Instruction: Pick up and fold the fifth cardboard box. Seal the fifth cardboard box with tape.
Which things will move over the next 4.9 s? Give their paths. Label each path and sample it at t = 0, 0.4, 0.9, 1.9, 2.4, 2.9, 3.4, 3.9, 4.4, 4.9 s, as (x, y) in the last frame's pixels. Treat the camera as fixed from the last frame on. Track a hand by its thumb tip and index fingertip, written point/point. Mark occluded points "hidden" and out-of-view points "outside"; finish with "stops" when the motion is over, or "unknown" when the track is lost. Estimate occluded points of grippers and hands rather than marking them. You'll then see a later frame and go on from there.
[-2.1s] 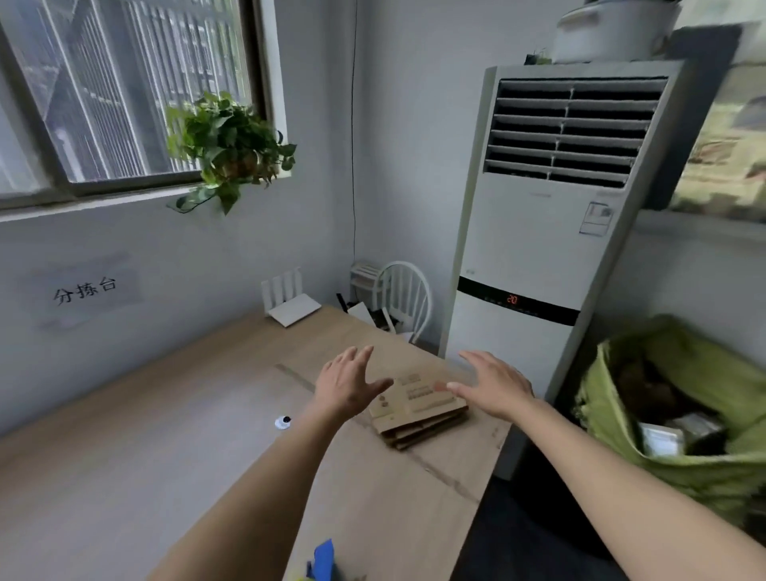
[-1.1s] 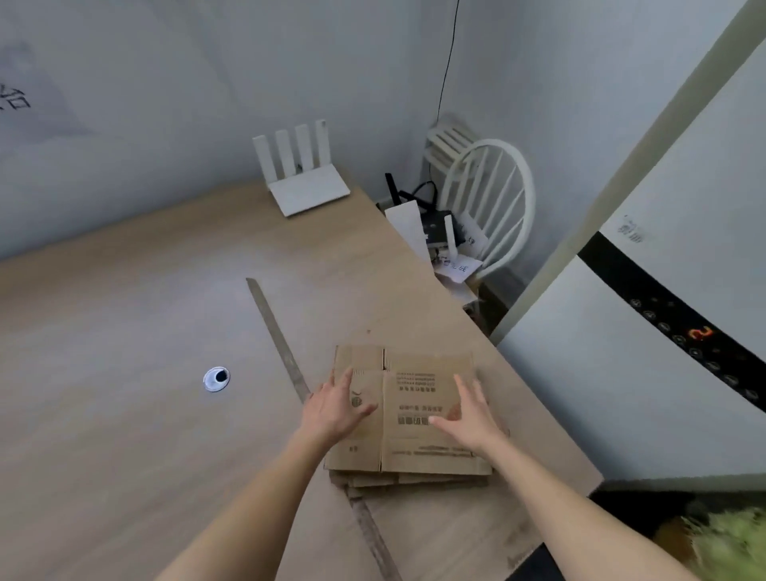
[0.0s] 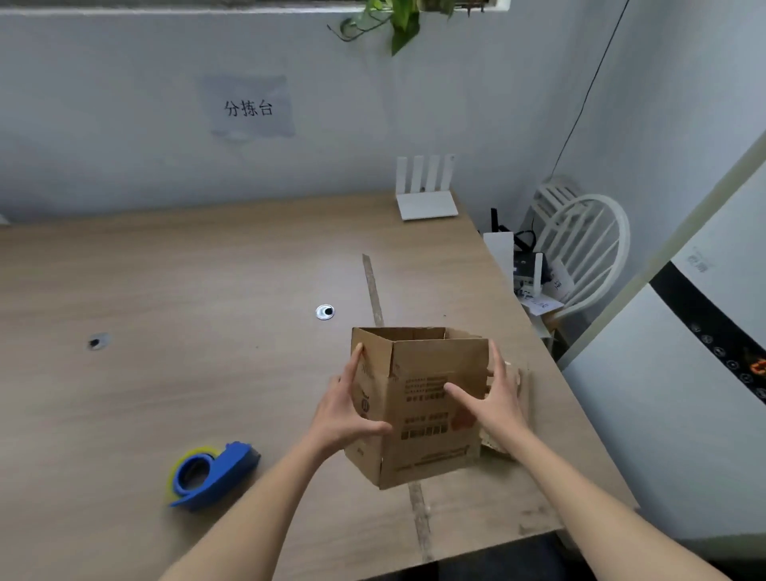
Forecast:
brown cardboard box: (416, 405) (358, 456) (328, 473) (308, 502) (307, 479) (307, 475) (306, 476) (335, 483) stops
blue tape dispenser with yellow roll: (213, 476) (213, 476) (213, 476) (213, 476) (213, 476) (210, 471) (204, 473) (295, 458) (290, 458) (304, 459)
left hand: (393, 428)/(360, 344) (318, 497)/(287, 402) (310, 514)/(295, 447) (280, 514)/(270, 471) (280, 483)/(271, 443) (239, 484)/(211, 447) (216, 452)/(213, 438) (323, 434)/(322, 432) (320, 435)/(319, 424) (331, 437)/(319, 427)
right hand: (443, 385)/(493, 338) (406, 445)/(421, 412) (373, 485)/(384, 476) (341, 513)/(344, 457) (332, 470)/(339, 434) (333, 471)/(339, 434) (340, 468)/(337, 438) (346, 446)/(333, 431) (340, 432)/(323, 448) (376, 444)/(373, 443)

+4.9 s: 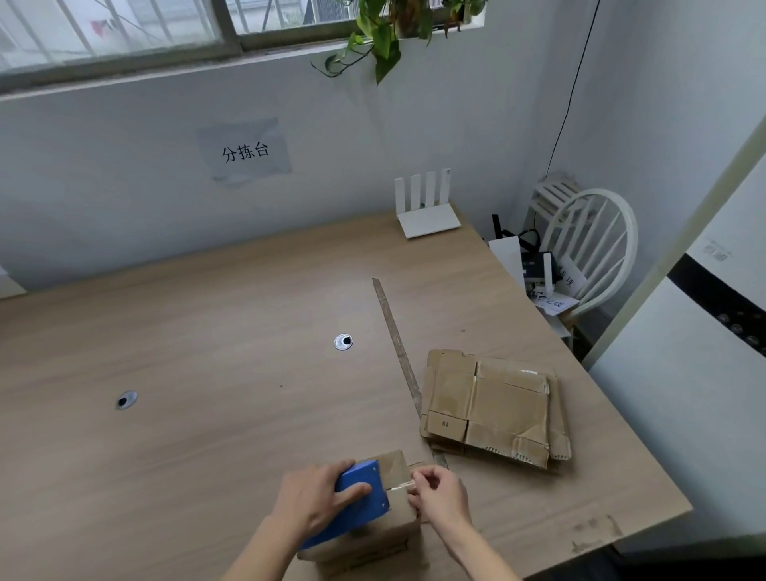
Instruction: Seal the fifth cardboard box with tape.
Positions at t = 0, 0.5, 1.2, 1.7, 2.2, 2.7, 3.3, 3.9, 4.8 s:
brown cardboard box: (377, 523) (377, 523) (369, 530) (343, 523) (336, 526) (339, 522) (334, 530) (323, 497) (298, 467)
blue tape dispenser with yellow roll: (347, 503) (360, 493) (359, 498) (233, 557) (216, 571) (222, 570) (220, 561) (188, 558) (172, 575)
left hand: (373, 478)/(356, 467) (386, 470)/(369, 453) (382, 476)/(363, 457) (263, 526)/(249, 514) (247, 540)/(244, 525) (252, 541)/(239, 541) (272, 521)/(259, 529) (226, 548)/(221, 511) (294, 499)/(288, 459)
right hand: (416, 477)/(413, 476) (422, 477)/(420, 477) (389, 480)/(403, 477) (386, 480)/(396, 478) (380, 484)/(390, 479) (383, 479)/(394, 475) (376, 490)/(386, 489) (344, 430)/(342, 423) (308, 467)/(304, 432)

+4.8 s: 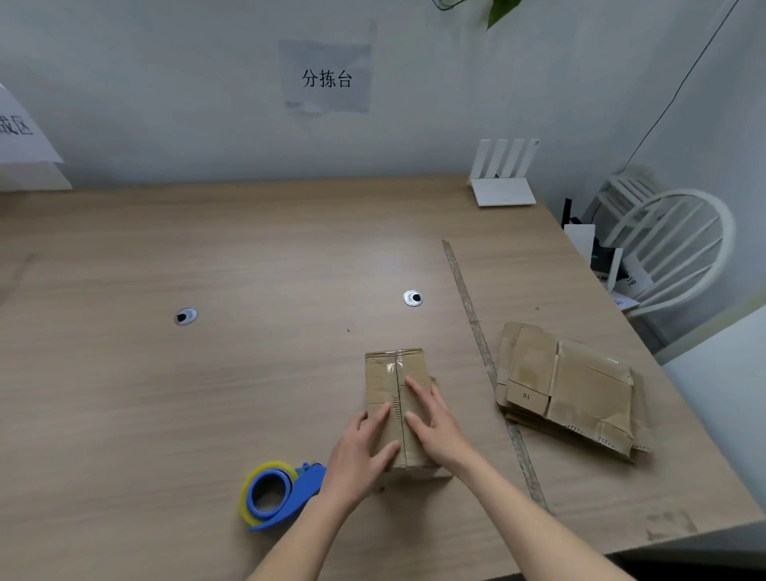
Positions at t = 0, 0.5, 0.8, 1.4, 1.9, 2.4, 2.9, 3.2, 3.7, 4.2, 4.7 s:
blue tape dispenser with yellow roll: (281, 495) (281, 495) (285, 484) (295, 456) (273, 416) (263, 472) (296, 478) (301, 476) (335, 474) (337, 466) (313, 476)
left hand: (398, 442)/(390, 402) (383, 436)/(379, 401) (329, 474)/(299, 434) (318, 474)/(317, 428) (308, 431)/(301, 376) (302, 451)/(302, 414) (332, 462)/(327, 438) (332, 461)/(326, 435) (359, 459)/(345, 441) (362, 453)/(350, 435) (342, 464)/(332, 440)
right hand: (407, 413)/(405, 378) (402, 412)/(400, 381) (401, 401)/(400, 371) (347, 423)/(334, 400) (304, 388)/(299, 383) (435, 410)/(435, 412) (463, 441)/(463, 444) (459, 451)/(459, 454) (438, 467)/(441, 470) (374, 447)/(445, 409) (376, 453)/(447, 403)

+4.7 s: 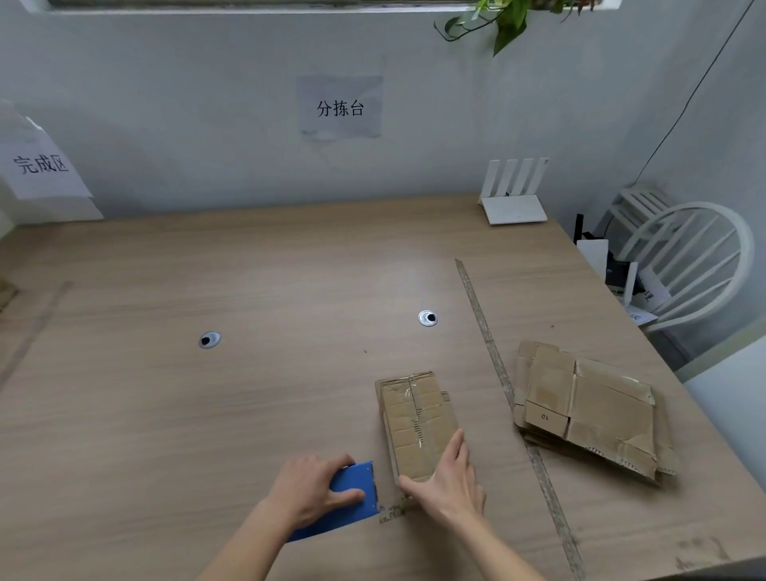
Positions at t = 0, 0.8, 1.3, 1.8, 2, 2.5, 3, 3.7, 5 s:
brown cardboard box: (419, 431) (412, 437) (405, 431) (408, 421) (420, 413) (420, 404) stops
blue tape dispenser with yellow roll: (337, 501) (338, 501) (295, 491) (289, 495) (289, 495) (289, 495) (299, 492) (319, 446) (384, 347)
left hand: (365, 489)/(353, 464) (376, 484)/(358, 478) (317, 492)/(311, 453) (386, 469)/(384, 405) (403, 463)/(391, 398) (419, 456)/(410, 412) (348, 487)/(321, 445) (325, 459)/(330, 418) (383, 363)/(397, 325)
right hand: (398, 477)/(465, 426) (397, 493)/(462, 427) (447, 480)/(441, 394) (458, 421)/(419, 375) (463, 424)/(458, 379) (429, 440)/(427, 402) (421, 427)/(431, 390) (362, 432)/(349, 409) (408, 345)/(403, 323)

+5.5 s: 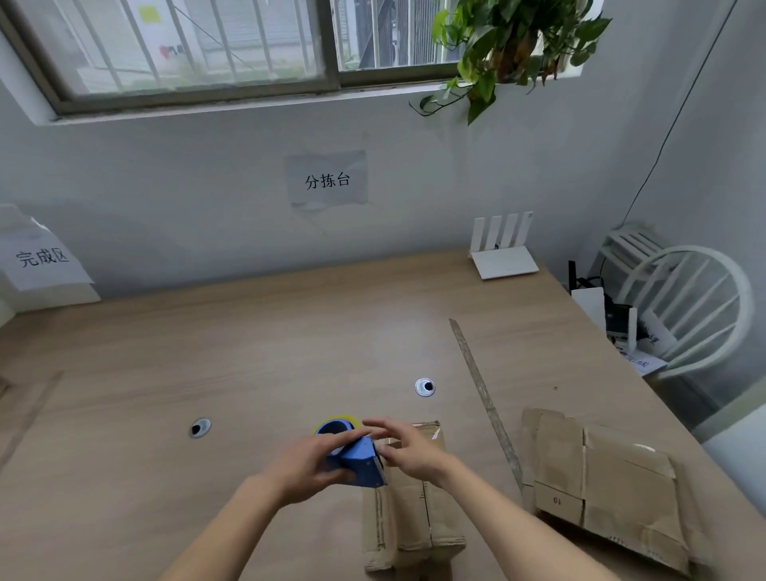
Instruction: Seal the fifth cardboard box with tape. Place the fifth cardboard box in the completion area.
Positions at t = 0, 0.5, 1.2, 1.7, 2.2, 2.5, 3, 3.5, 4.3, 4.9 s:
brown cardboard box: (416, 506) (416, 506) (416, 506) (416, 506) (402, 489) (402, 489) (400, 490) (404, 501) (415, 316) (417, 489)
blue tape dispenser with yellow roll: (352, 453) (342, 469) (355, 533) (359, 543) (329, 556) (334, 555) (309, 530) stops
left hand: (352, 474)/(372, 428) (354, 464)/(363, 424) (385, 525)/(378, 497) (390, 531)/(381, 501) (357, 537)/(353, 511) (375, 543)/(362, 531) (330, 536)/(330, 493) (396, 508)/(380, 466) (397, 349)/(349, 317) (421, 486)/(320, 371)
right hand: (381, 447)/(363, 425) (378, 453)/(374, 457) (472, 527)/(470, 530) (465, 537)/(488, 501) (406, 525)/(448, 475) (403, 528)/(448, 477) (380, 538)/(447, 480) (410, 509)/(422, 487) (466, 369)/(468, 330) (455, 470)/(460, 390)

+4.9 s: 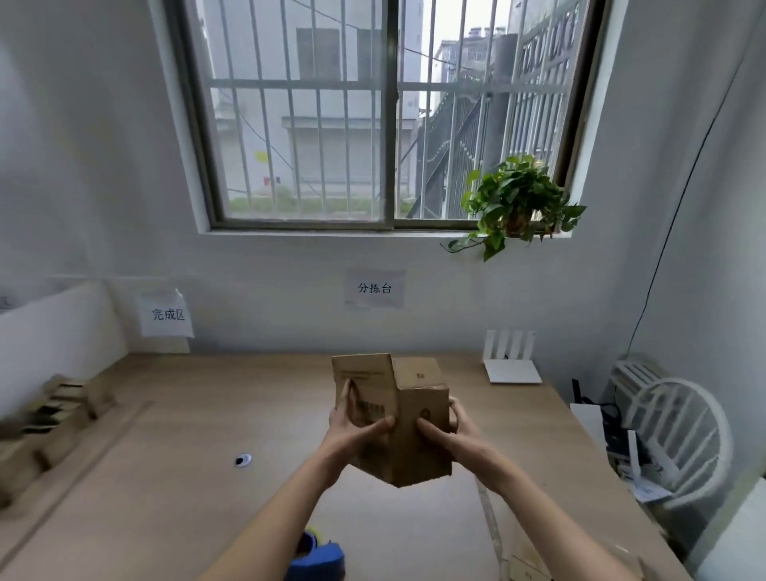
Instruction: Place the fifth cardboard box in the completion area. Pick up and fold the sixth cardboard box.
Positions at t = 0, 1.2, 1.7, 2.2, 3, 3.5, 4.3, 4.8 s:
brown cardboard box: (395, 417) outside outside outside outside outside outside hidden
left hand: (398, 422)/(358, 377) outside outside outside outside outside (12, 387)/(46, 325) (357, 524)/(374, 412)
right hand: (416, 425)/(429, 401) outside outside outside outside outside (56, 416)/(115, 344) outside

